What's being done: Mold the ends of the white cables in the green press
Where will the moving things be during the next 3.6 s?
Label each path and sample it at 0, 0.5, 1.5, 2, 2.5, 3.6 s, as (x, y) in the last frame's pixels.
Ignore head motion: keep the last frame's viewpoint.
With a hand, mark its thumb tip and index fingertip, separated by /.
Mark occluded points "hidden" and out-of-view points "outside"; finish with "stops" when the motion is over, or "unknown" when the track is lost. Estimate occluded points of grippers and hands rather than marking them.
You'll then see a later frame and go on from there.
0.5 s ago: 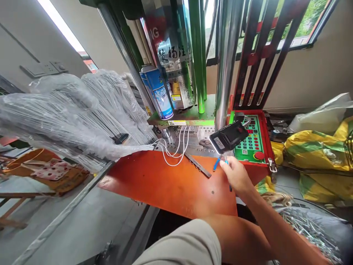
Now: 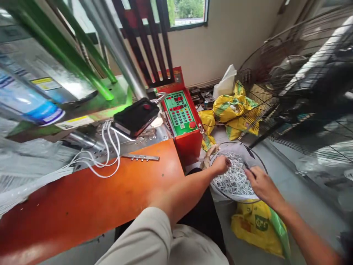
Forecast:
bunch of white cables: (110, 158) (110, 158) (110, 158) (110, 158) (118, 151) (123, 150)
blue-handled cutting pliers: (248, 170) (236, 173) (202, 168) (162, 156) stops
left hand: (232, 166)/(231, 166) (231, 168)/(232, 169) (178, 163)/(183, 161) (106, 163)/(109, 156) (106, 141)/(104, 130) (106, 138)/(107, 128)
right hand: (245, 169)/(246, 175) (237, 178)/(240, 179) (198, 175)/(203, 173) (102, 162)/(116, 169) (113, 124)/(127, 127) (114, 131)/(121, 125)

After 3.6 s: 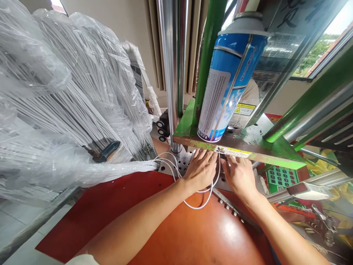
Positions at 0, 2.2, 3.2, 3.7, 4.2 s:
bunch of white cables: (212, 180) (170, 168) (170, 168) (170, 168) (207, 180)
left hand: (216, 165)/(219, 154) (121, 259)/(145, 233) unknown
right hand: (224, 160)/(226, 155) outside unknown

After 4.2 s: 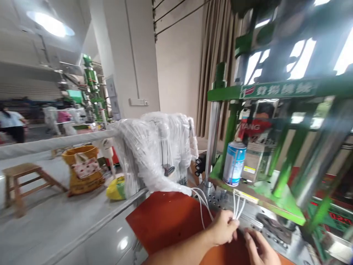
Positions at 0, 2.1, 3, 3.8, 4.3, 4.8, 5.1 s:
bunch of white cables: (236, 215) (230, 206) (232, 212) (202, 204) (234, 208) (232, 212) (228, 215)
left hand: (242, 222)/(238, 228) (250, 239)/(240, 225) (242, 231)/(238, 227) (230, 251)/(224, 246) (248, 246)/(239, 223) (245, 235)/(237, 218) (243, 233)/(236, 217)
right hand: (246, 235)/(245, 233) (263, 227)/(243, 224) (270, 244)/outside unknown

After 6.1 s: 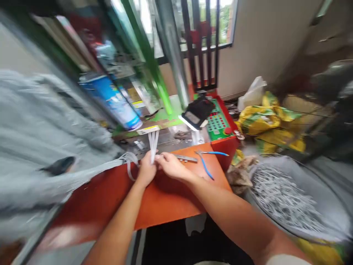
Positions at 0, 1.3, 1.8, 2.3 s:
bunch of white cables: (153, 155) (153, 154) (154, 151) (156, 145)
left hand: (160, 159)/(159, 152) (162, 158)/(160, 152) (157, 133)/(159, 138) (155, 131)/(158, 134)
right hand: (155, 157)/(159, 165) (152, 159)/(153, 164) (166, 125)/(170, 126) unknown

